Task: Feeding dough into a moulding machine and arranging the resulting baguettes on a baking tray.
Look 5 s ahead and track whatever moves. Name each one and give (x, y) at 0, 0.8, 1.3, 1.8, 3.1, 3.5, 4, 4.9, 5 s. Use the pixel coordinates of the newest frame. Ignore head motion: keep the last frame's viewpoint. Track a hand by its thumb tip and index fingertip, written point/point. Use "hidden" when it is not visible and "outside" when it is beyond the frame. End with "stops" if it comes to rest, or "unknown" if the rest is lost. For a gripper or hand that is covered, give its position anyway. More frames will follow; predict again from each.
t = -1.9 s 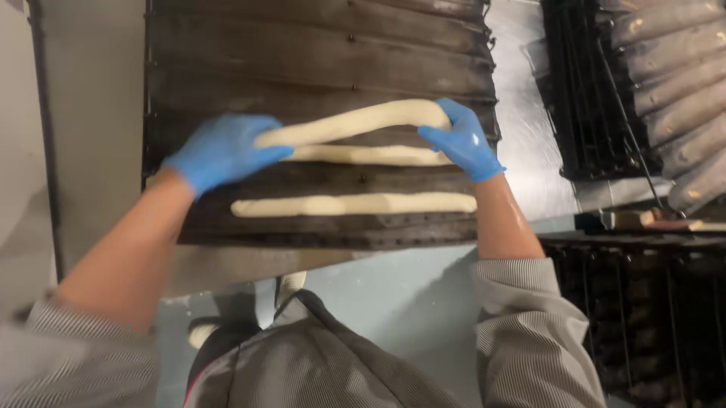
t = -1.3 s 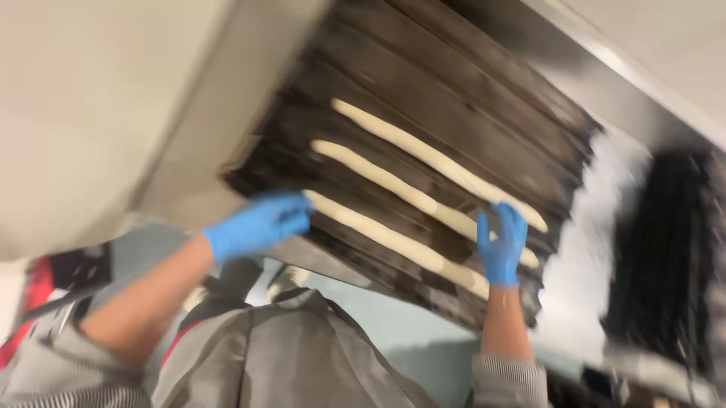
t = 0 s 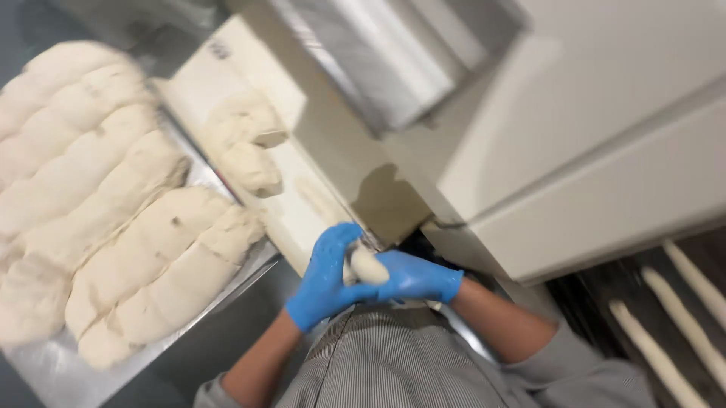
baguette dough piece: (365, 263) outside outside outside stops
baguette dough piece: (259, 119) hidden hidden hidden (235, 114) (321, 185) (231, 165) outside outside
left hand: (368, 273)/(345, 232) (683, 299)/(663, 279) (714, 259)/(700, 256) (578, 315)/(564, 291) (222, 158)/(211, 130) (256, 154)/(257, 129) (261, 192)/(251, 154) outside outside
right hand: (366, 287)/(361, 284) outside outside (631, 325)/(618, 307) (240, 114)/(249, 109) (337, 187)/(334, 185) (276, 195)/(291, 179) outside outside

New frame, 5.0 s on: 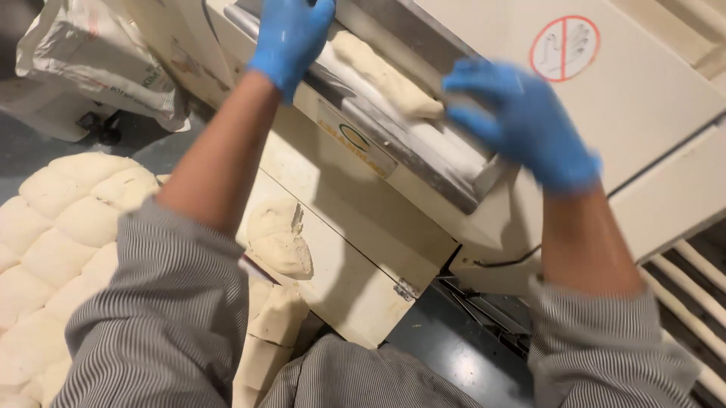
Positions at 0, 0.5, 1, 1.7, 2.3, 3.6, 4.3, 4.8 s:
baguette dough piece: (386, 77) (373, 184) (366, 244) (725, 357) outside hidden hidden hidden
baguette dough piece: (286, 257) (286, 257) (286, 257) (286, 257) (286, 257) (286, 257) (346, 254) (388, 290)
baguette dough piece: (273, 221) (273, 221) (273, 221) (273, 221) (273, 221) (273, 221) (273, 221) (310, 236)
left hand: outside (302, 231)/(286, 214) (316, 365)/(299, 347) (547, 399)/(535, 379) outside (381, 294)/(361, 274) (352, 259)/(338, 245) (337, 238)/(331, 242)
right hand: (452, 116)/(450, 83) (389, 178)/(397, 167) (367, 248)/(358, 246) outside outside (514, 338)/(511, 336) (346, 234)/(337, 243) (388, 290)/(383, 282)

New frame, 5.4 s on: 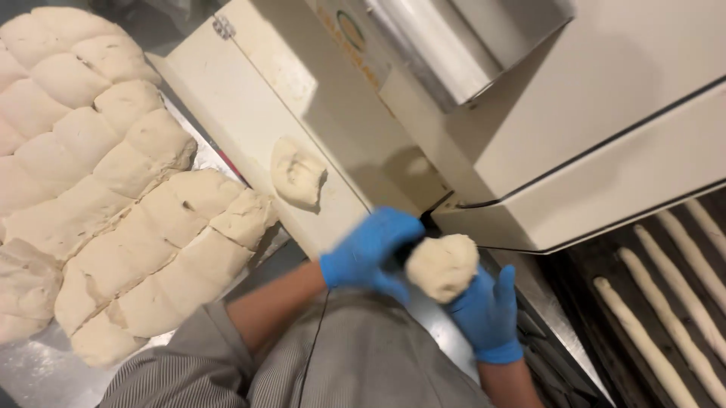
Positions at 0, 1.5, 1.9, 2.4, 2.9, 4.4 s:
baguette dough piece: (442, 266) outside (326, 94) stops
baguette dough piece: (298, 172) (298, 172) (298, 172) (321, 182) (347, 221) outside
left hand: (407, 289)/(414, 225) outside (297, 148)/(268, 118) (319, 186)/(321, 175) (317, 186)/(342, 164) outside
right hand: (514, 265)/(450, 243) outside (340, 209)/(342, 194) (380, 219)/(373, 221) (382, 218)/(381, 192) outside

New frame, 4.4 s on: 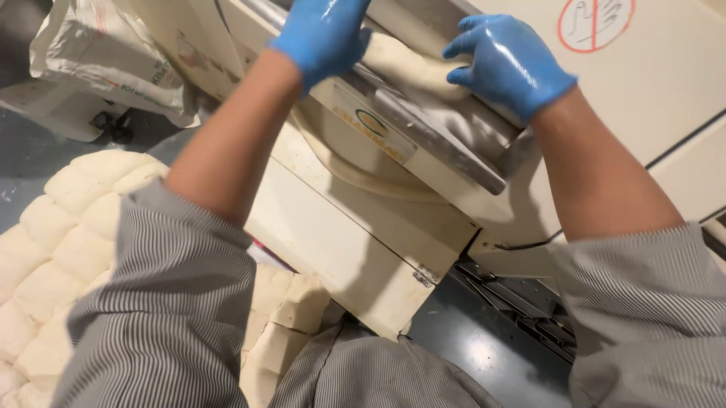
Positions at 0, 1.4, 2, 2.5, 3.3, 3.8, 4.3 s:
dark grooved baguette tray: (701, 277) (701, 277) (701, 277) (701, 277) (685, 273) (664, 246) (706, 274)
baguette dough piece: (357, 179) outside outside outside stops
left hand: (350, 22)/(361, 10) (458, 384)/(458, 355) (724, 276)/(705, 264) outside (719, 165)/(720, 144) (699, 142)/(662, 134) (691, 157)/(656, 151)
right hand: (449, 74)/(450, 53) outside/(661, 366) outside outside outside (670, 335)/(651, 332) outside

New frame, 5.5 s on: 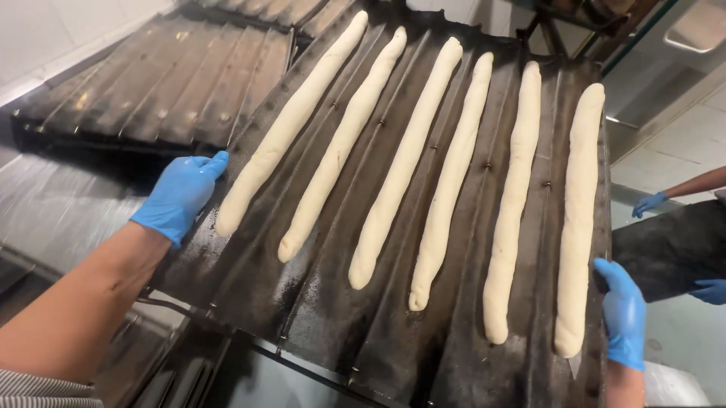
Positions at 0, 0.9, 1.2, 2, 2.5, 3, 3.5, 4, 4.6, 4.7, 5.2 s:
dark grooved baguette tray: (420, 198) (460, 57) hidden hidden hidden hidden hidden hidden hidden hidden hidden
left hand: (225, 156)/(220, 179) (321, 16)/(325, 38) (262, 152)/(265, 175) outside unknown
right hand: (607, 267)/(596, 261) (472, 112)/(457, 107) (475, 81)/(459, 81) outside outside outside unknown

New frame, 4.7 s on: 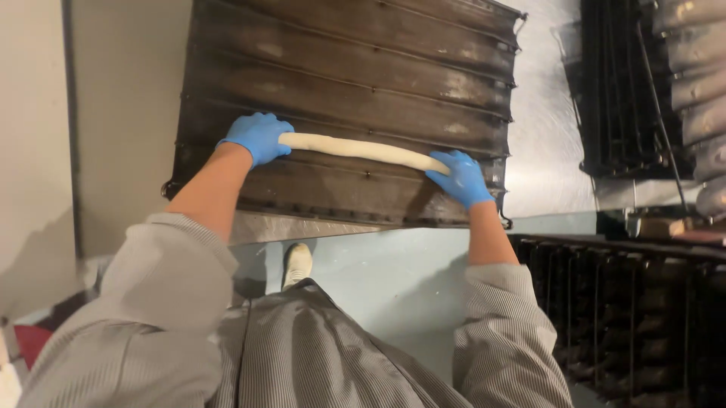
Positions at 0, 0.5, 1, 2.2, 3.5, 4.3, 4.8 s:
baguette dough piece: hidden hidden outside (155, 309) (317, 164) hidden hidden
left hand: (288, 151)/(288, 140) (119, 346)/(128, 336) outside (119, 385)/(129, 354) (136, 402)/(134, 377) outside outside
right hand: (429, 172)/(434, 154) (378, 208)/(381, 198) outside/(30, 405) (197, 343)/(174, 315) (199, 261)/(189, 236) outside outside

